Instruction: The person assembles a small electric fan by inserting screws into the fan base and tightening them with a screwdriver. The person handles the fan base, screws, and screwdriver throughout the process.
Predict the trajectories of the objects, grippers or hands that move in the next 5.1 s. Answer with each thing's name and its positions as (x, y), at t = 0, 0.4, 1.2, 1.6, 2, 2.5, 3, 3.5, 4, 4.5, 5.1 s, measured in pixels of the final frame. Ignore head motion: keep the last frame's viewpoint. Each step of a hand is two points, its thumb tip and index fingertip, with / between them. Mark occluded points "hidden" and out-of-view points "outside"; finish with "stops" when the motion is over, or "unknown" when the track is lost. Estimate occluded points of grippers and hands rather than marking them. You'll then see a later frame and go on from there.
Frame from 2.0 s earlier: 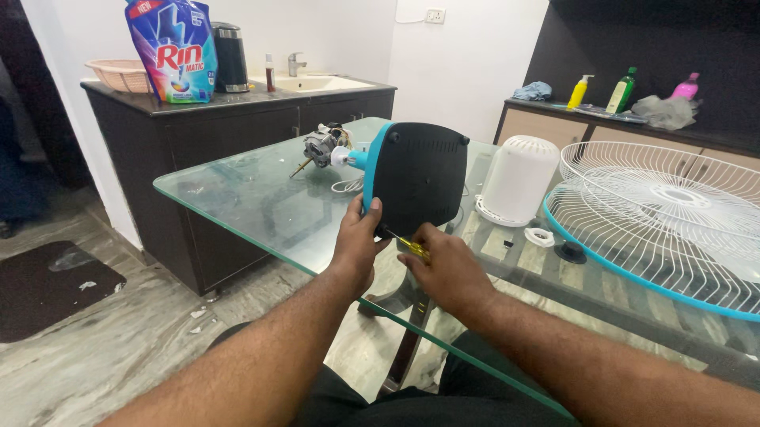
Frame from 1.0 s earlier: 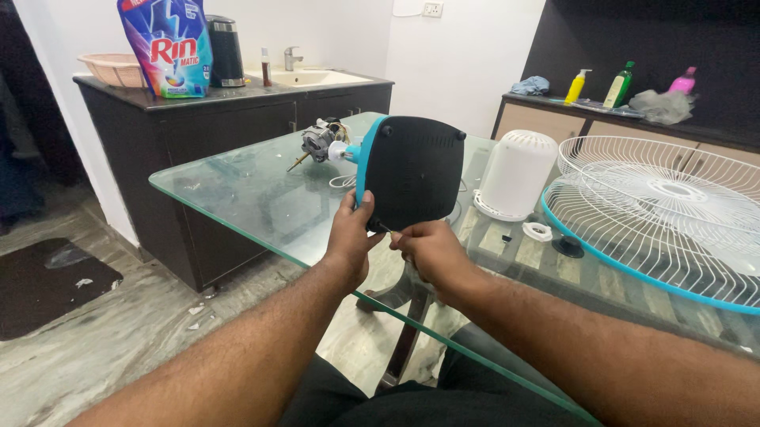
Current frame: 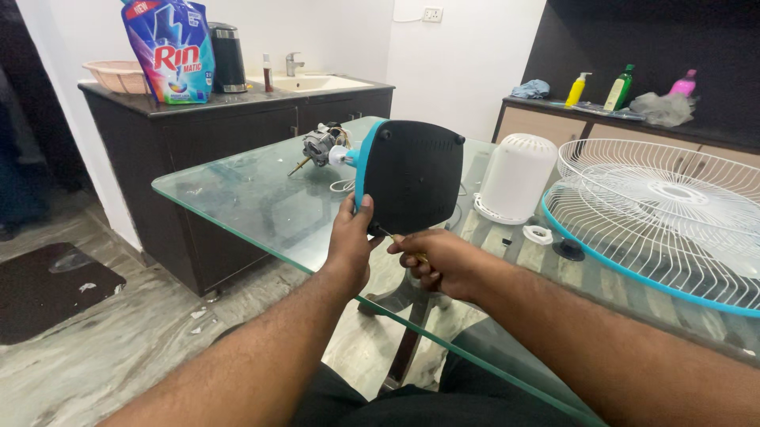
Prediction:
black and blue fan base with motor: (412, 176) (392, 171) (384, 173) (377, 156) (367, 148) stops
yellow-handled screwdriver: (410, 247) (453, 221) (451, 212) (454, 214) (447, 215) (440, 214) (441, 217) (442, 216) (444, 211) (465, 252) (480, 260)
left hand: (366, 195)/(370, 191) (328, 185)/(344, 194) (304, 187)/(330, 186) (386, 211)/(357, 194) (384, 206)/(376, 200) (382, 202)/(373, 195) (399, 220)/(385, 202) (405, 218)/(387, 200) (400, 213)/(389, 197) stops
right hand: (400, 240)/(392, 251) (443, 231)/(443, 231) (432, 213)/(431, 213) (434, 219)/(432, 212) (427, 218)/(423, 212) (413, 215)/(421, 211) (418, 217)/(418, 215) (415, 219)/(416, 216) (431, 210)/(426, 222) (465, 252)/(472, 248) (517, 241)/(516, 232)

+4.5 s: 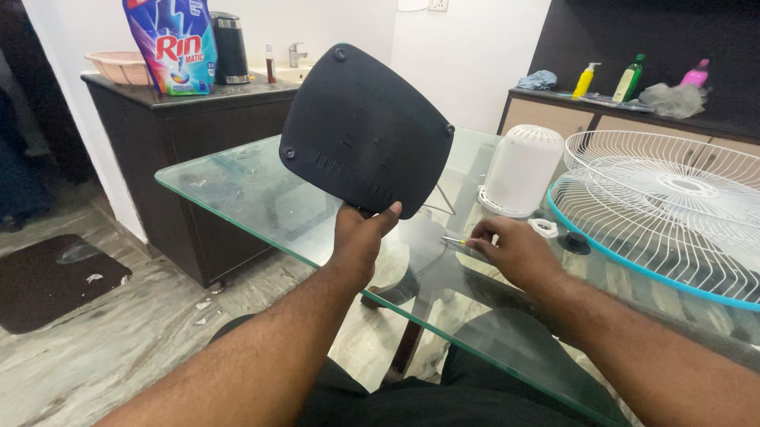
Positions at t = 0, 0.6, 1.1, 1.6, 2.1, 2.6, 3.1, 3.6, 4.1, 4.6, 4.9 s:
yellow-handled screwdriver: (468, 244) (486, 253) stops
small black rubber foot with screw: (512, 234) (512, 234) (513, 233) (511, 228) (508, 224) (505, 224) (450, 214) (406, 212) stops
right hand: (468, 245)/(475, 241) (521, 235)/(520, 226) (508, 239)/(508, 230) (512, 233)/(510, 227) (517, 223)/(506, 229) (514, 222)/(506, 228) (456, 214)/(451, 212) (412, 216)/(411, 212) (406, 216)/(410, 208) (409, 212)/(421, 206) (411, 213)/(411, 213)

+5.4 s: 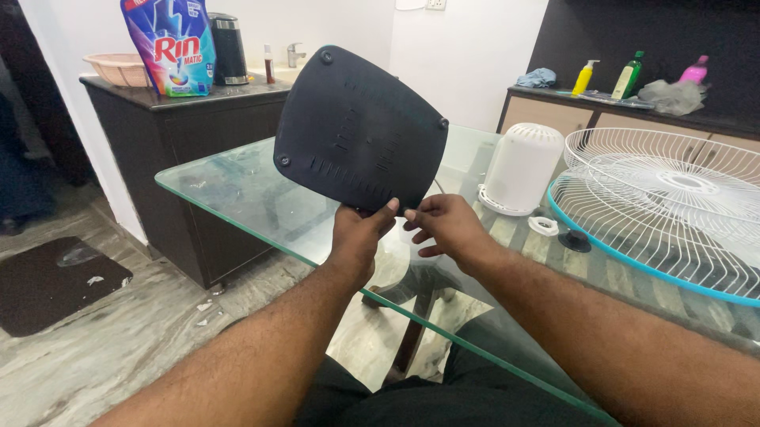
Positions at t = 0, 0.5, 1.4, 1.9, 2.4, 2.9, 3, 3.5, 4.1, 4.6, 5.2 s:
right hand: (406, 211)/(410, 220) (410, 217)/(403, 233) (407, 214)/(399, 225) (408, 219)/(415, 226) (406, 220)/(416, 223) (404, 214)/(402, 230) (404, 215)/(402, 233) (402, 220)/(400, 238) (399, 220)/(412, 222) (403, 221)/(419, 231) (405, 220)/(419, 226)

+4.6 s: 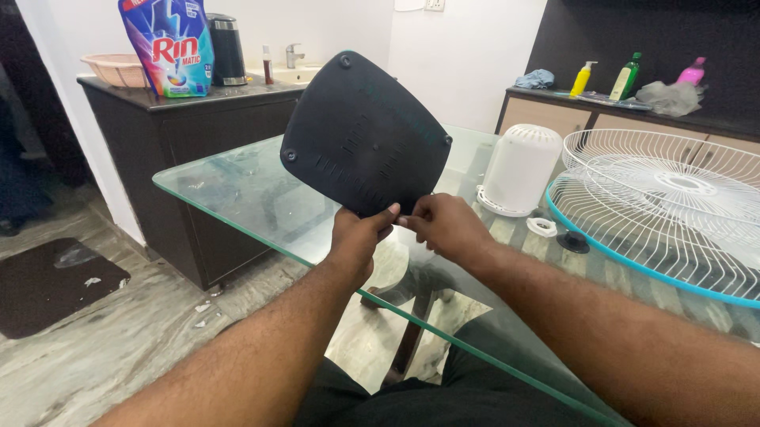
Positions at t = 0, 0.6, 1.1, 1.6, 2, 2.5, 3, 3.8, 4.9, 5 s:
yellow-handled screwdriver: hidden hidden hidden (476, 246) (431, 245) stops
right hand: (402, 221)/(418, 232) (404, 221)/(418, 227) (404, 219)/(404, 238) (476, 254)/(486, 250) (440, 245)/(435, 253) (430, 247)/(432, 254) (431, 244)/(431, 253) (432, 242)/(433, 244) stops

